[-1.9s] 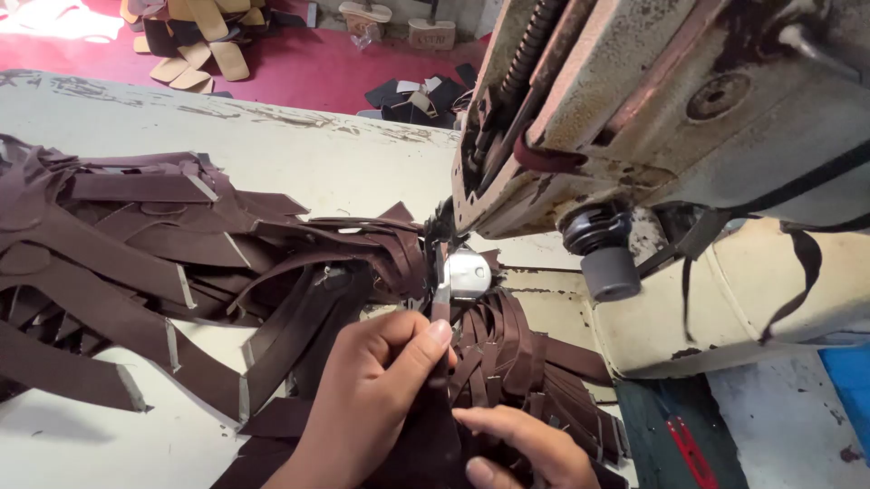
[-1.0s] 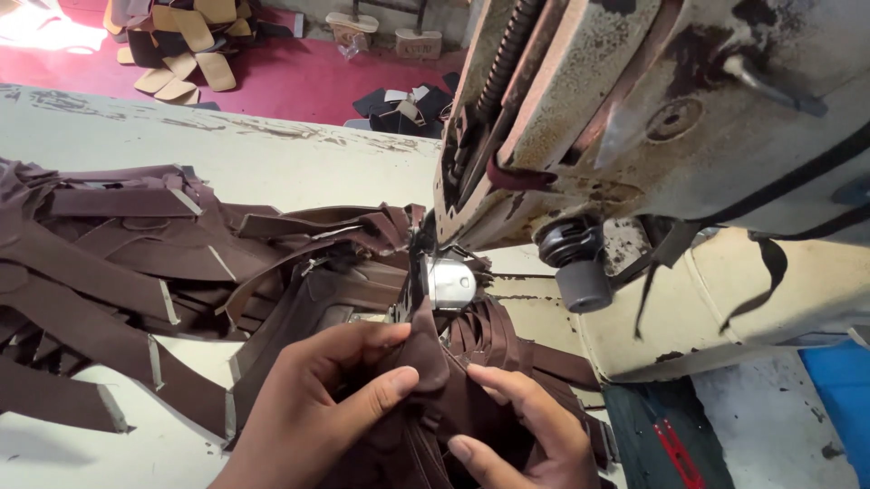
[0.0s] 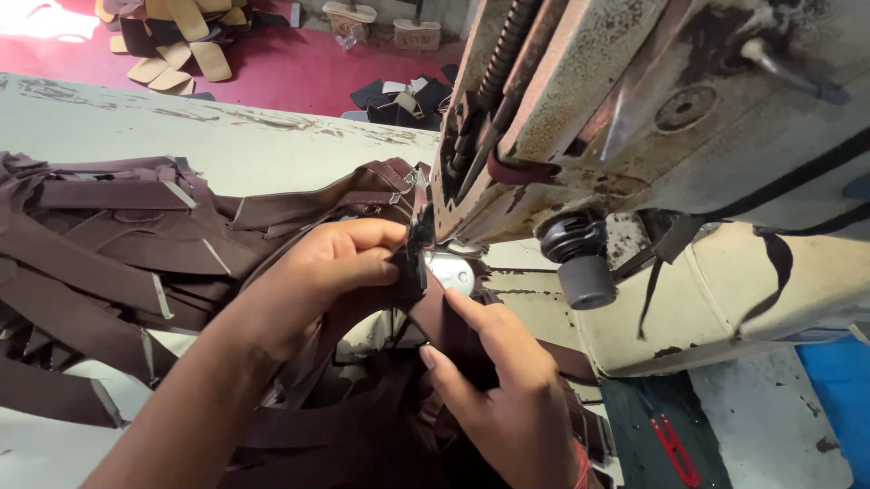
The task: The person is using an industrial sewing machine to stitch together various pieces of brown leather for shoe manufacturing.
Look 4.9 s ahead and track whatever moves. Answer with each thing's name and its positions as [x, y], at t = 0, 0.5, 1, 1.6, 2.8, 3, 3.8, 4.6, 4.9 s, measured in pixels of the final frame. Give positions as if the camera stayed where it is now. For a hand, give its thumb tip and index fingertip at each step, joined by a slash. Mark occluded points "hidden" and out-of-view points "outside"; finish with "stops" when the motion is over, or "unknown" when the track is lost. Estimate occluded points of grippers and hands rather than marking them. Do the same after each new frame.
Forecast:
brown Y-shaped leather strap: [415, 292] [402, 291] [408, 300] [409, 302] [386, 281] [389, 281] [391, 283] [372, 241] [344, 251]
left hand: [396, 268]/[425, 262] [389, 282]/[405, 253] [400, 307]/[384, 274] [388, 302]/[377, 282] [373, 348]/[361, 344] [389, 355]/[373, 359] [411, 359]/[401, 365] [403, 405]/[402, 339] [402, 405]/[388, 322]
right hand: [434, 361]/[447, 298] [452, 321]/[445, 268] [432, 405]/[437, 338] [460, 378]/[446, 323] [483, 277]/[461, 262] [483, 269]/[474, 260] [436, 353]/[428, 304] [438, 362]/[417, 302] [436, 386]/[421, 308]

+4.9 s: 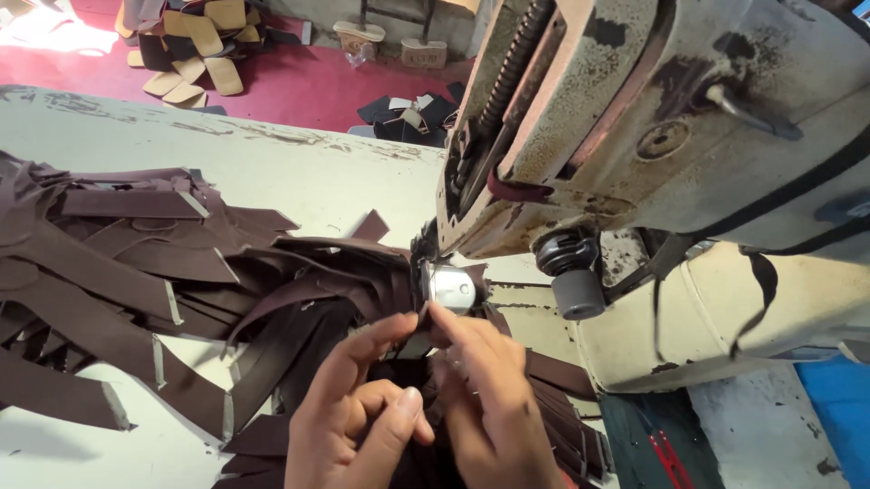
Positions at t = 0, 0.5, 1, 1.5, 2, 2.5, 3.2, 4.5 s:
brown Y-shaped leather strap: hidden hidden [417, 442] [451, 434] [446, 452] [427, 430] [425, 403] [422, 299]
left hand: [412, 408]/[399, 329] [394, 373]/[392, 340] [399, 425]/[372, 413] [431, 445]/[462, 412] [457, 392]/[490, 370] [425, 358]/[424, 393] [408, 423]/[410, 381] [396, 274]/[429, 264]
right hand: [443, 391]/[431, 315] [410, 477]/[432, 448] [417, 481]/[437, 476] outside/[453, 470] [393, 487]/[377, 477] [467, 478]/[454, 441] [453, 482]/[468, 410] [444, 367]/[455, 305]

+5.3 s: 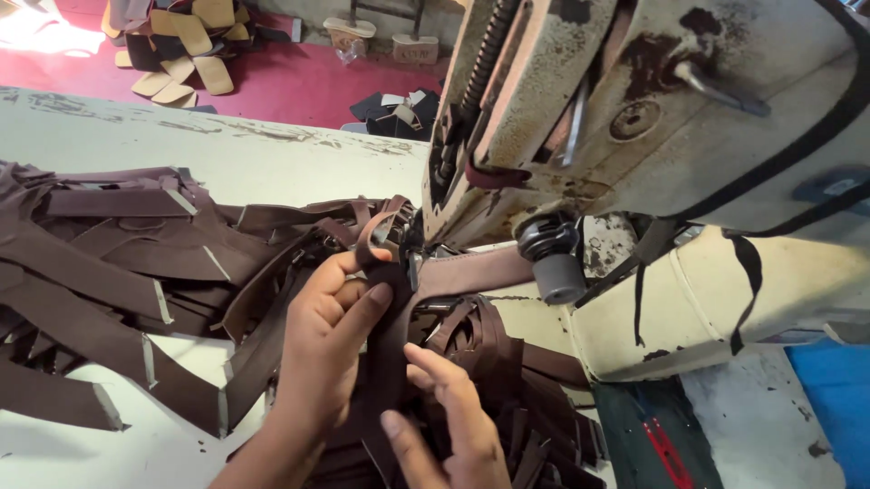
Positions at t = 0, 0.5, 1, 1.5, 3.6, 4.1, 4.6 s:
brown Y-shaped leather strap: [398, 288] [411, 303] [411, 303] [403, 285] [387, 284] [387, 281] [392, 288]
left hand: [385, 295]/[391, 259] [393, 309]/[381, 273] [375, 290]/[373, 298] [365, 282]/[364, 300] [392, 327]/[401, 350] [398, 326]/[409, 340] [413, 340]/[424, 334]
right hand: [395, 428]/[413, 356] [445, 406]/[441, 342] [482, 376]/[456, 326] [480, 338]/[452, 302] unknown

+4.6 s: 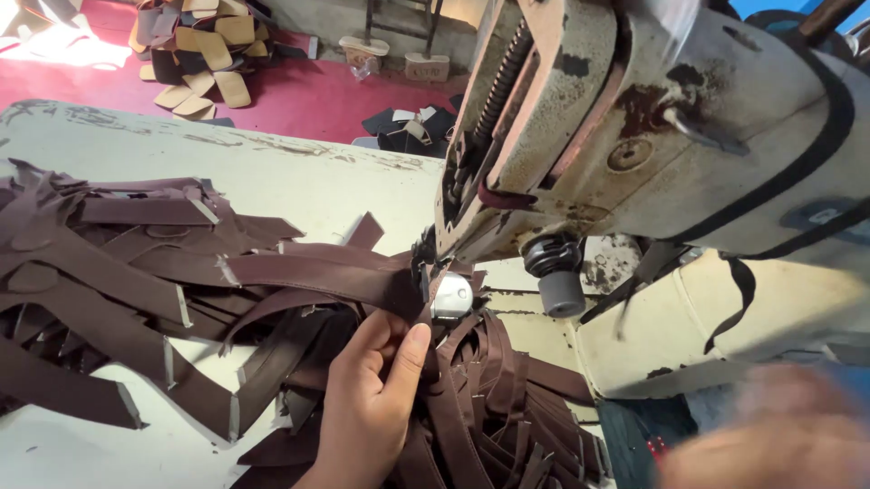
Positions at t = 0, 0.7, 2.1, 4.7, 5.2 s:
brown Y-shaped leather strap: [401, 292] [388, 269] [347, 246] stops
brown Y-shaped leather strap: hidden hidden [443, 375] [415, 390] [409, 407]
left hand: [422, 340]/[432, 335] [420, 358]/[419, 348] [389, 383]/[385, 359] unknown

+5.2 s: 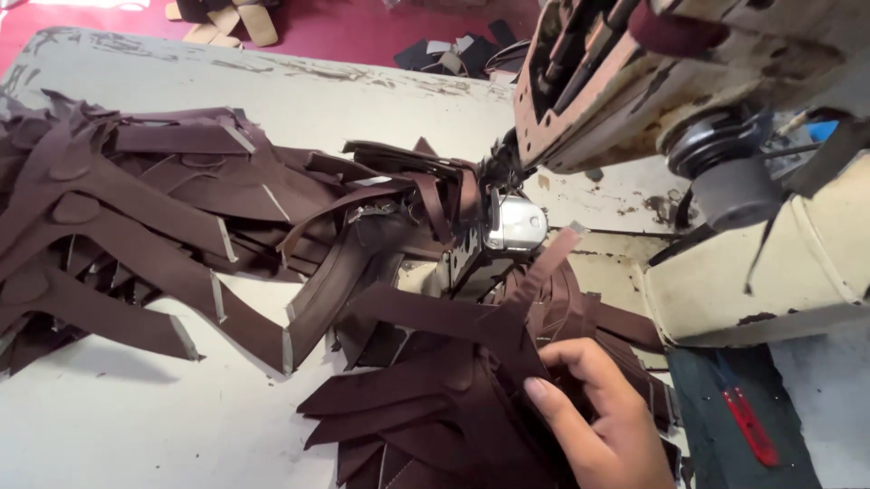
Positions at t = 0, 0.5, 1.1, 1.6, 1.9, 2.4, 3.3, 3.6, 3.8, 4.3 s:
brown Y-shaped leather strap: [506, 333] [535, 322] [517, 382] [517, 364] [525, 337] [524, 274] [520, 220] [506, 213] [514, 225] [509, 224]
right hand: [539, 395]/[534, 362] [582, 391]/[571, 341] [582, 439]/[550, 394] [551, 419]/[553, 363] [544, 415]/[562, 344] [546, 366]/[566, 290] [543, 281]/[557, 210] [559, 254]/[561, 199] [528, 323]/[542, 258] [538, 339]/[535, 270]

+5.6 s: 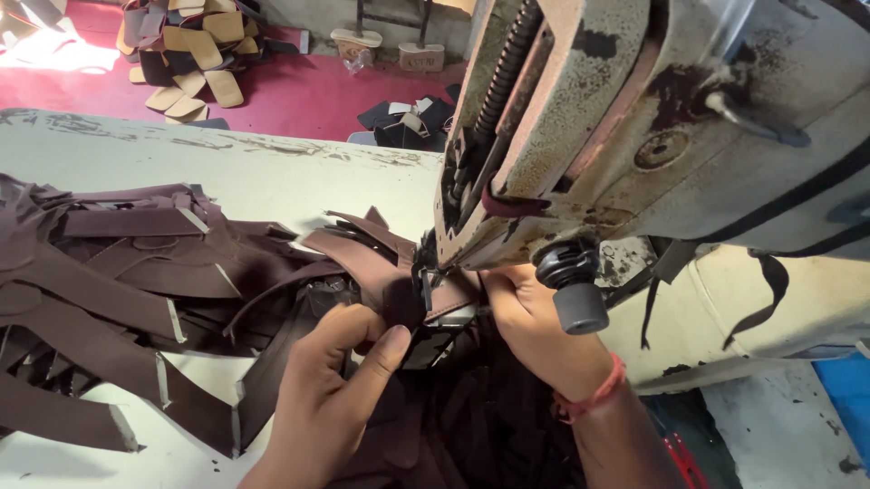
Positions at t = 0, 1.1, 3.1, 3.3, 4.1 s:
brown Y-shaped leather strap: [401, 288] [379, 273] [362, 268] stops
left hand: [400, 343]/[393, 361] [428, 426]/[426, 379] unknown
right hand: [496, 284]/[485, 277] [450, 369]/[433, 316] outside outside outside

